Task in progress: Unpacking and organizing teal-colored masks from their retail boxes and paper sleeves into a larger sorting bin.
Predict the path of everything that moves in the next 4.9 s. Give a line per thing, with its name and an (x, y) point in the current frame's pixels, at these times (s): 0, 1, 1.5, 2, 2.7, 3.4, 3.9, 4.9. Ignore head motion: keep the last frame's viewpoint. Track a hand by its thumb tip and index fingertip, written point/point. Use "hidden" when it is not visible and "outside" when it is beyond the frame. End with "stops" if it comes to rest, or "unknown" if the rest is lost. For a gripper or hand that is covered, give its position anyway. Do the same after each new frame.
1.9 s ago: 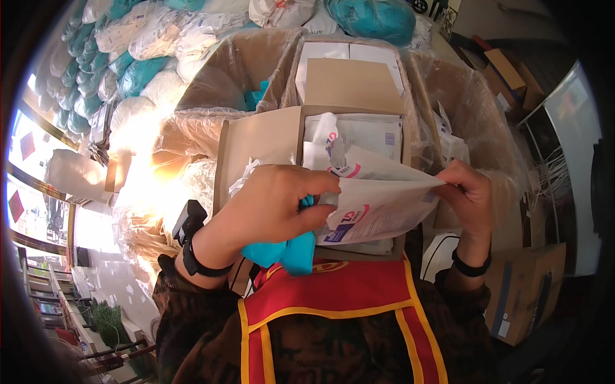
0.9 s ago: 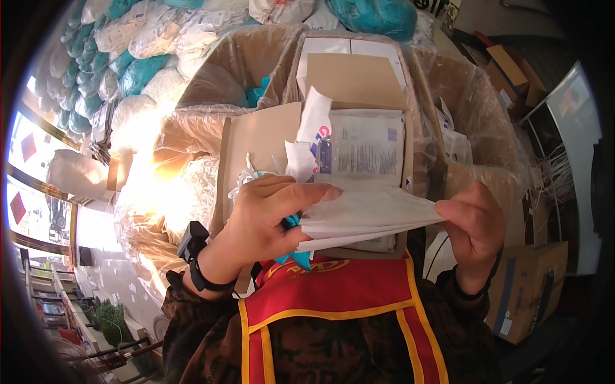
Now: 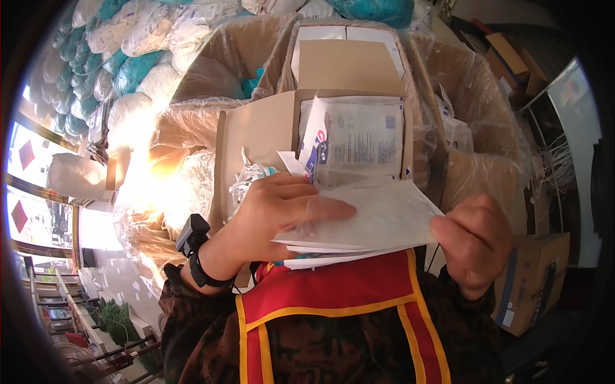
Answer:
white paper mask sleeve: (363, 219) (386, 171) (483, 98) hidden hidden hidden hidden hidden
stack of teal masks with white straps: (277, 257) (288, 220) (263, 206) (265, 202) (305, 154) (355, 204) (338, 244) (333, 111)
single teal mask: hidden (319, 157) (318, 109) (363, 124) (321, 126) hidden hidden hidden
left hand: (325, 247)/(340, 211) (298, 164)/(295, 154) (271, 134)/(273, 130) (271, 113)/(273, 96) (257, 57)/(284, 65) (313, 152)/(319, 145) (330, 242)/(311, 183) (347, 183)/(351, 115)
right hand: (432, 239)/(436, 224) (458, 216)/(463, 214) (508, 125)/(509, 120) (401, 122)/(399, 107) (345, 155)/(347, 139) (383, 214)/(380, 130) (362, 262)/(365, 190) (373, 139)/(356, 50)

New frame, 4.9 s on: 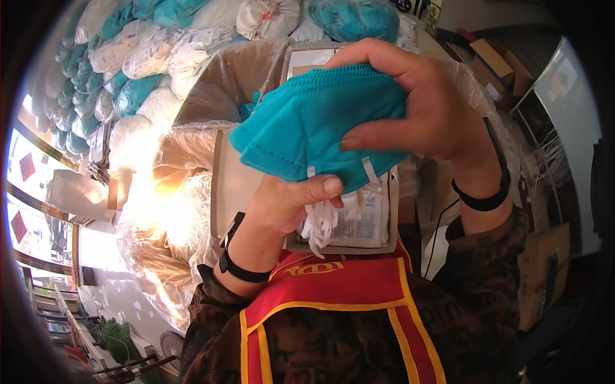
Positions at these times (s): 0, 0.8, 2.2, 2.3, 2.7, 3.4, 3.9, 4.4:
stack of teal masks with white straps: (319, 125) (216, 107) (335, 246) (340, 255) (337, 256) (283, 248) (275, 226) (315, 248)
left hand: (334, 180)/(336, 128) (197, 128)/(237, 102) (300, 242)/(313, 224) (304, 246)/(316, 227) (304, 246)/(313, 227) (261, 253)/(265, 223) (247, 226)/(260, 197) (290, 245)/(310, 241)
right hand: (351, 142)/(333, 77) (347, 187)/(343, 182) (371, 209)/(370, 201) (366, 214)/(364, 208) (341, 220)/(351, 212) (426, 269)/(443, 257) (429, 216)/(430, 221) (334, 183)/(324, 179)

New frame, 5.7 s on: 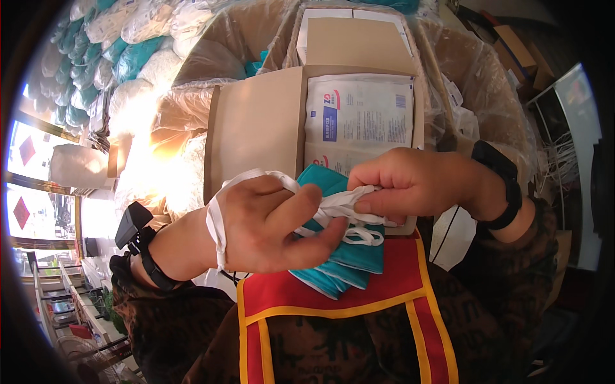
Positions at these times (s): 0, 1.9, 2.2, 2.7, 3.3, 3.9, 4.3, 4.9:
stack of teal masks with white straps: (338, 245) (283, 218) (273, 202) (186, 159) (313, 210) (304, 204) (178, 116) (151, 74)
left hand: (302, 225)/(333, 226) (260, 216)/(258, 181) (249, 203)/(243, 172) (183, 167)/(177, 145) (286, 205)/(314, 201) (273, 201)/(291, 170) (166, 134)/(162, 113) (134, 125)/(173, 70)
right hand: (362, 211)/(363, 216) (434, 257)/(444, 246) (462, 264)/(479, 250) (544, 203)/(544, 211) (373, 145)/(371, 161) (371, 196)/(377, 191) (492, 194)/(490, 201) (407, 122)/(392, 158)

